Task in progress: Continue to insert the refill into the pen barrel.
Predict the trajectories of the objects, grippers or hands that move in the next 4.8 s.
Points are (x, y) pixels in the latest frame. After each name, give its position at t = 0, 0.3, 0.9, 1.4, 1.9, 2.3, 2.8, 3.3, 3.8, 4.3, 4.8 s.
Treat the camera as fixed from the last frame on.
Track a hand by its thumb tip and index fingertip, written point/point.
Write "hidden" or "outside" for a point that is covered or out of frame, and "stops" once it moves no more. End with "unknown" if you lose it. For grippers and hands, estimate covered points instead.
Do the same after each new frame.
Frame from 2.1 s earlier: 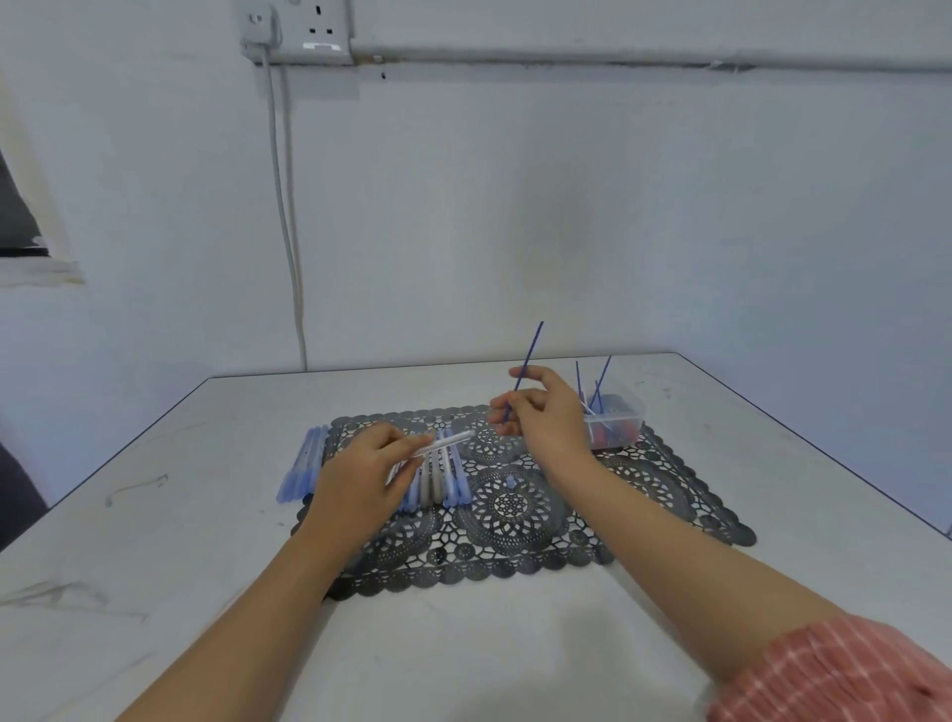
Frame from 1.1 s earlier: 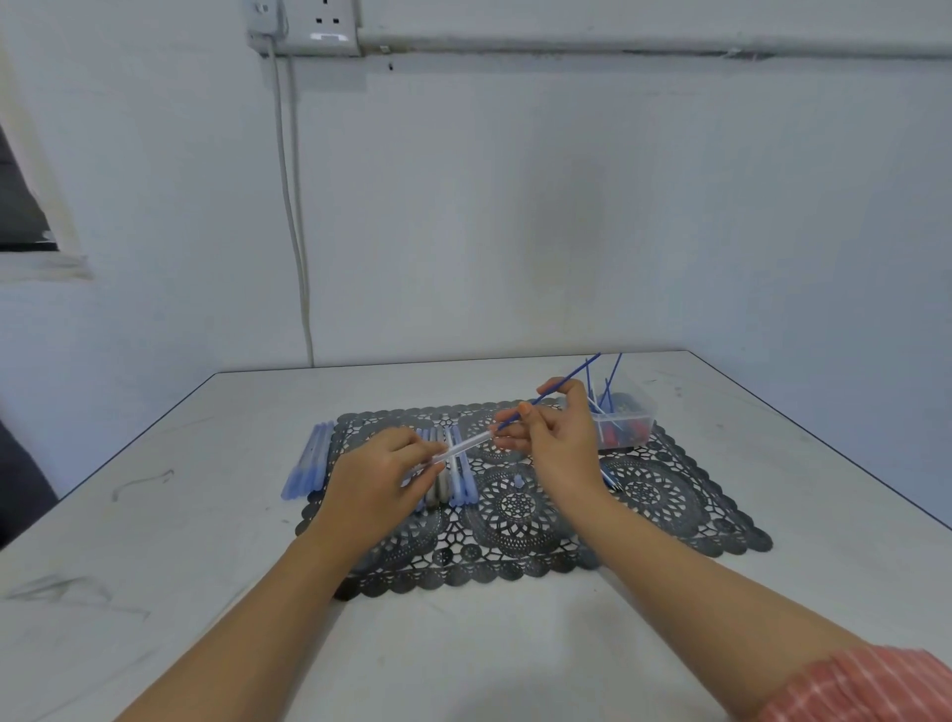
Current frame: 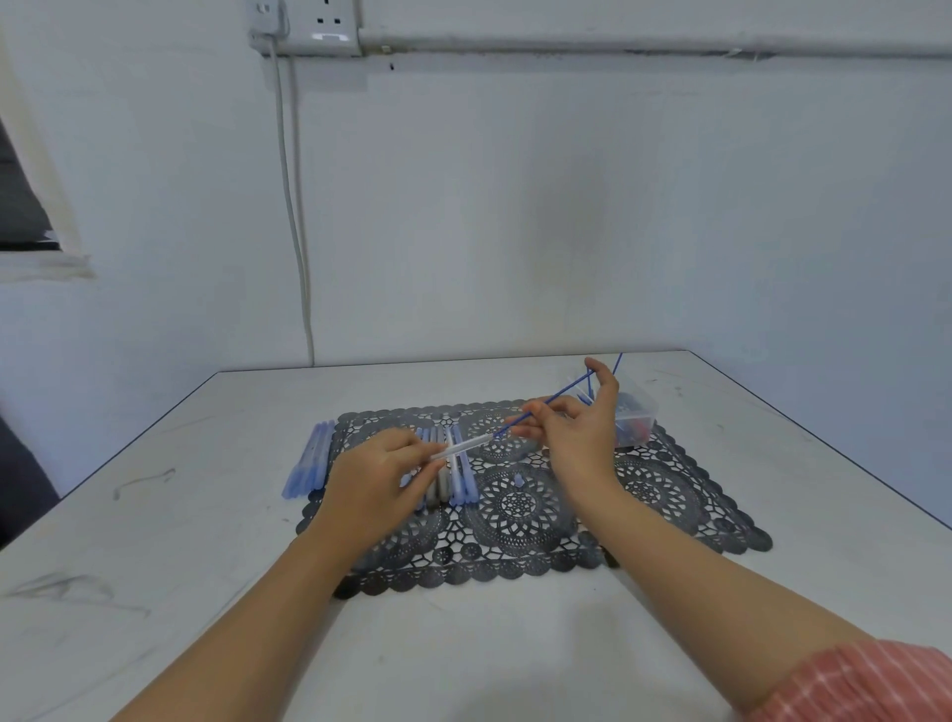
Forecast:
blue ink refill: (544, 403) (535, 410) (483, 430) (467, 443) (458, 444) (458, 444) (457, 444) (459, 450) hidden hidden hidden
small blue pen tip cap: (519, 479) (519, 479) (519, 479) (519, 479) (519, 479) (519, 479) (516, 469) (513, 458) (499, 439) stops
right hand: (536, 406)/(579, 357) (537, 404)/(573, 377) (509, 422)/(516, 422) (514, 447)/(501, 432) (513, 437)/(486, 404) (518, 426)/(496, 404) (494, 479)/(503, 473) (522, 454)/(509, 454) (500, 440)/(488, 429) (498, 443)/(487, 428) (501, 432)/(489, 426)

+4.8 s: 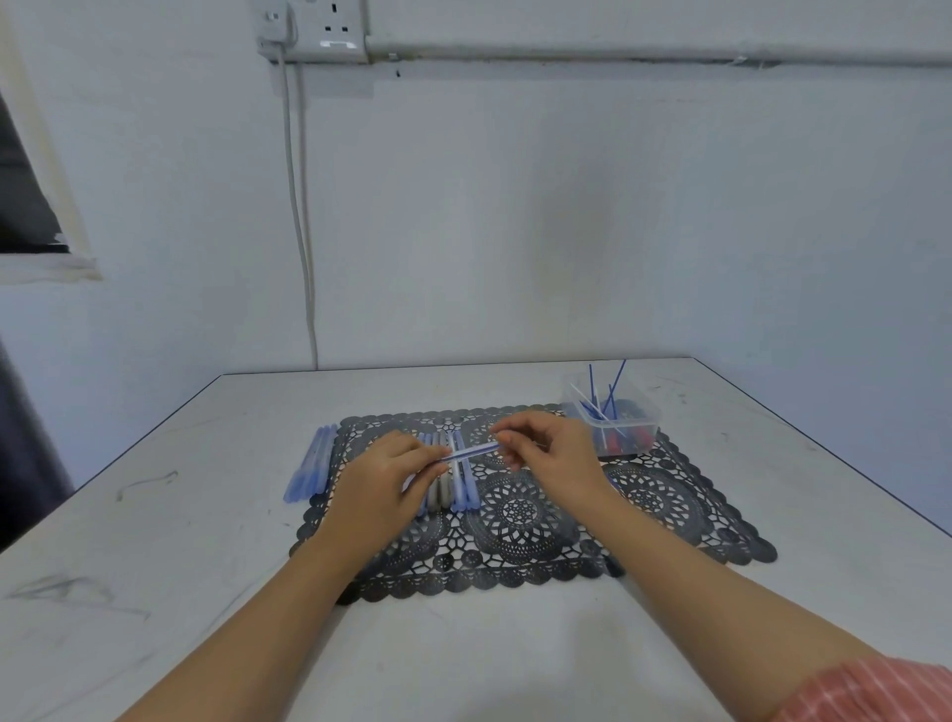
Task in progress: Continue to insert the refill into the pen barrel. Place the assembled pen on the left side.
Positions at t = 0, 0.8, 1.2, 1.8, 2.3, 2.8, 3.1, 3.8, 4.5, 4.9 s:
translucent pen barrel: (455, 454) (454, 449) (455, 450) (457, 453) (456, 450) (452, 448) (443, 453) (283, 446) (292, 459) (293, 458)
left hand: (444, 463)/(448, 449) (440, 456)/(446, 442) (442, 459)/(447, 444) (443, 460)/(446, 447) (442, 456)/(445, 443) (430, 451)/(435, 435) (422, 447)/(425, 435) (280, 460)/(294, 454) (280, 474)/(287, 453) (278, 475)/(283, 456)
right hand: (503, 438)/(491, 432) (500, 432)/(495, 435) (499, 434)/(495, 443) (499, 427)/(506, 453) (492, 431)/(499, 451) (493, 434)/(498, 466) (484, 441)/(486, 480) (471, 486)/(467, 488) (484, 489)/(499, 494) (491, 483)/(493, 464)

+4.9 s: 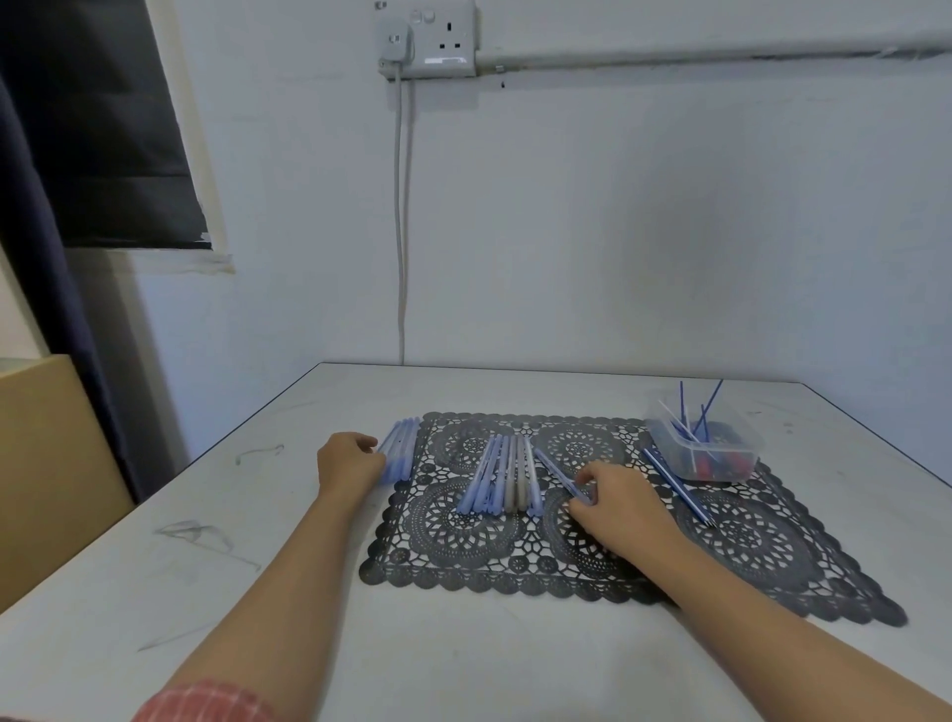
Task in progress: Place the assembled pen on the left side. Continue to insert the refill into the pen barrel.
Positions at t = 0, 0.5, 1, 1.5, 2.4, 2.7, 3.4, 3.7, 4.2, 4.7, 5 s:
translucent pen barrel: (562, 478) (562, 479) (563, 449) (537, 444) (537, 453) (539, 460) (536, 463) (533, 466) stops
left hand: (368, 459)/(372, 442) (373, 448)/(384, 434) (539, 458)/(532, 438) (541, 454)/(540, 450) (533, 455)/(529, 450) (543, 456)/(535, 459) (540, 464)/(537, 458) stops
right hand: (570, 493)/(572, 474) (565, 489)/(573, 482) (564, 458)/(565, 457) (539, 477)/(539, 457) (574, 448)/(561, 436) (587, 449)/(571, 439) (575, 455)/(564, 443) (571, 466)/(565, 448) (572, 459)/(564, 457) (574, 457)/(559, 461) (570, 474)/(561, 464)

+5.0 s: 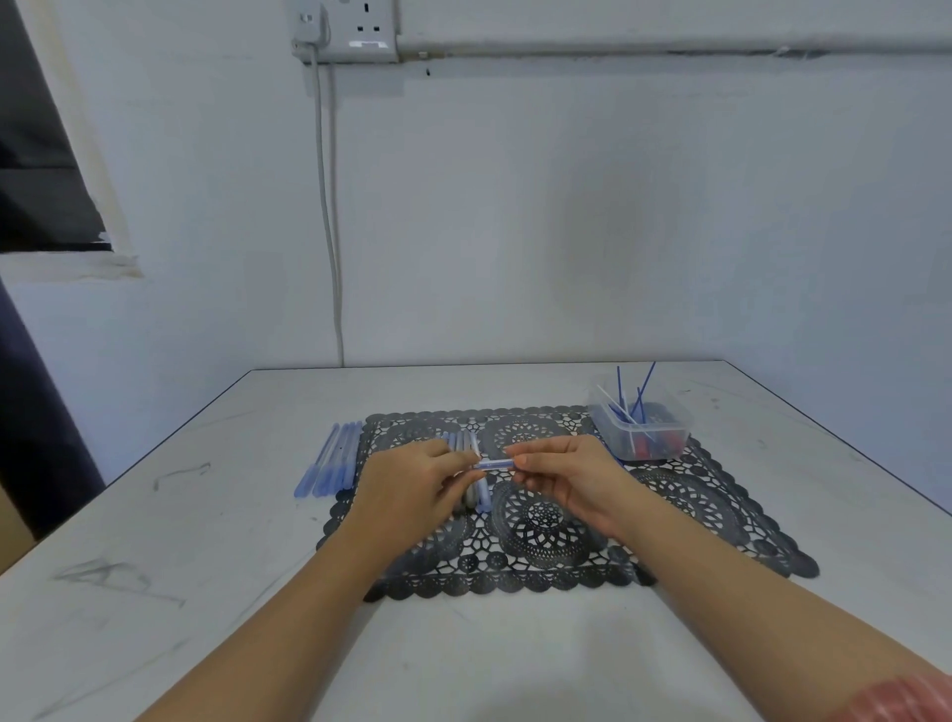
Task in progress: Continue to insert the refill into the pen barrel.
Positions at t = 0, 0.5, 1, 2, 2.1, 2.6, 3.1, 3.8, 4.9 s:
translucent pen barrel: (474, 466) (471, 465) (461, 462) (462, 456) (462, 456) (448, 451) (444, 451) (446, 456) (455, 463)
small blue pen tip cap: hidden hidden hidden (511, 455) (511, 455) (532, 443) (532, 490) (542, 496) (543, 492)
blue ink refill: hidden hidden hidden hidden hidden (482, 446) (479, 446) (481, 450) (492, 462)
left hand: (484, 465)/(481, 458) (479, 464)/(475, 461) (467, 475)/(459, 460) (468, 458)/(460, 449) (465, 457)/(458, 448) (455, 449)/(447, 444) (449, 453)/(443, 445) (455, 456)/(450, 448) (465, 465)/(459, 457)
right hand: (515, 467)/(505, 457) (523, 473)/(512, 449) (523, 459)/(497, 450) (516, 456)/(500, 451) (514, 455)/(497, 449) (528, 442)/(534, 436) (526, 483)/(521, 478) (539, 492)/(524, 467) (528, 456)/(514, 447)

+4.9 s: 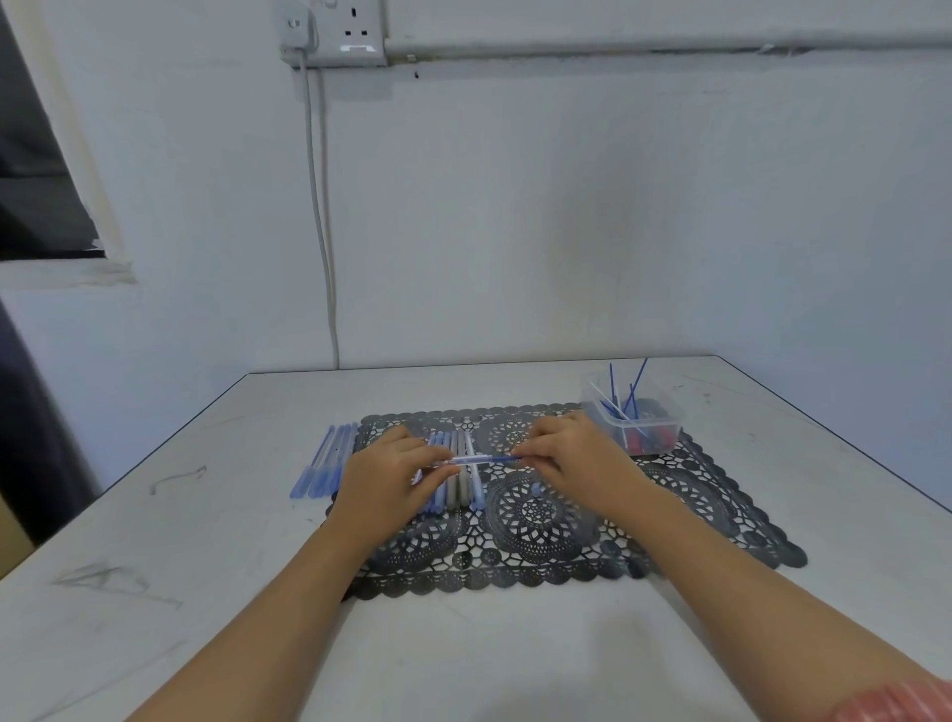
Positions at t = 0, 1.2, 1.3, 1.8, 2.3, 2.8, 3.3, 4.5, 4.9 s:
blue ink refill: (485, 460) (583, 463) (583, 466) (583, 460) (582, 463) (587, 444) (587, 442) (610, 465) (610, 465)
blue ink refill: (614, 395) (614, 395) (614, 395) (614, 395) (614, 395) (614, 395) (614, 395) (611, 388) (606, 339)
right hand: (520, 453)/(506, 444) (595, 463)/(588, 470) (595, 460)/(587, 468) (585, 431)/(571, 431) (601, 449)/(598, 443) (602, 455)/(588, 455) (607, 445)/(598, 446) (615, 398)/(617, 399) (607, 329)/(607, 339)

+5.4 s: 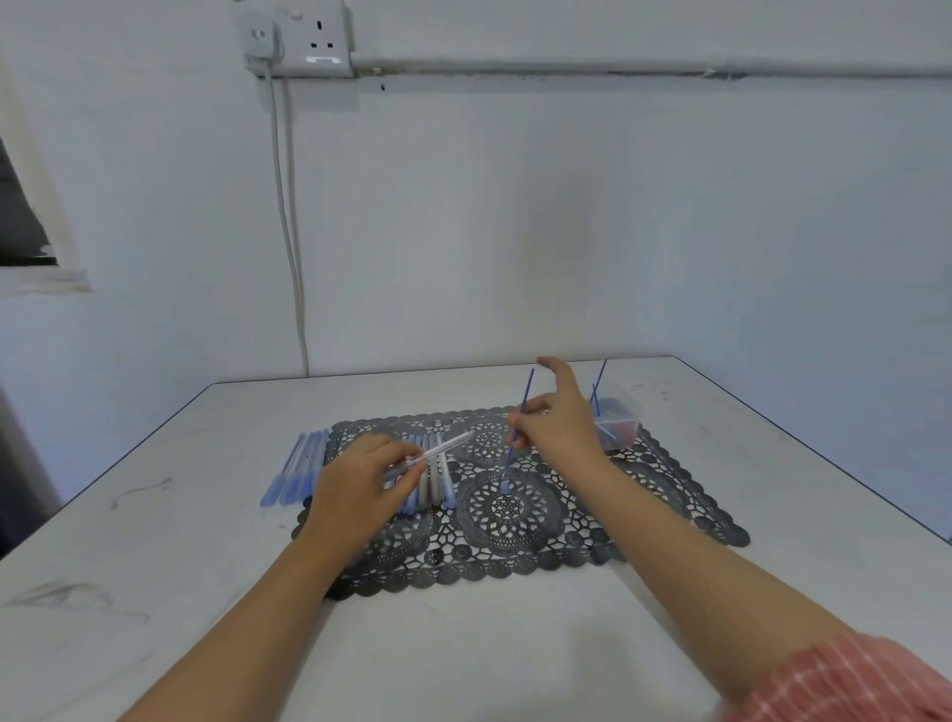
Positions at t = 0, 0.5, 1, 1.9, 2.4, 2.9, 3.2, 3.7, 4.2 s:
blue ink refill: (521, 417) (534, 413) hidden hidden (495, 434) (482, 440) (465, 449) (458, 454) (457, 454)
right hand: (515, 419)/(528, 368) (533, 423)/(515, 404) (531, 445)/(471, 395) (517, 434)/(468, 413) (499, 428)/(500, 420) (495, 433)/(504, 429) (494, 447)/(486, 442) (496, 452)/(479, 443) (508, 452)/(485, 438)

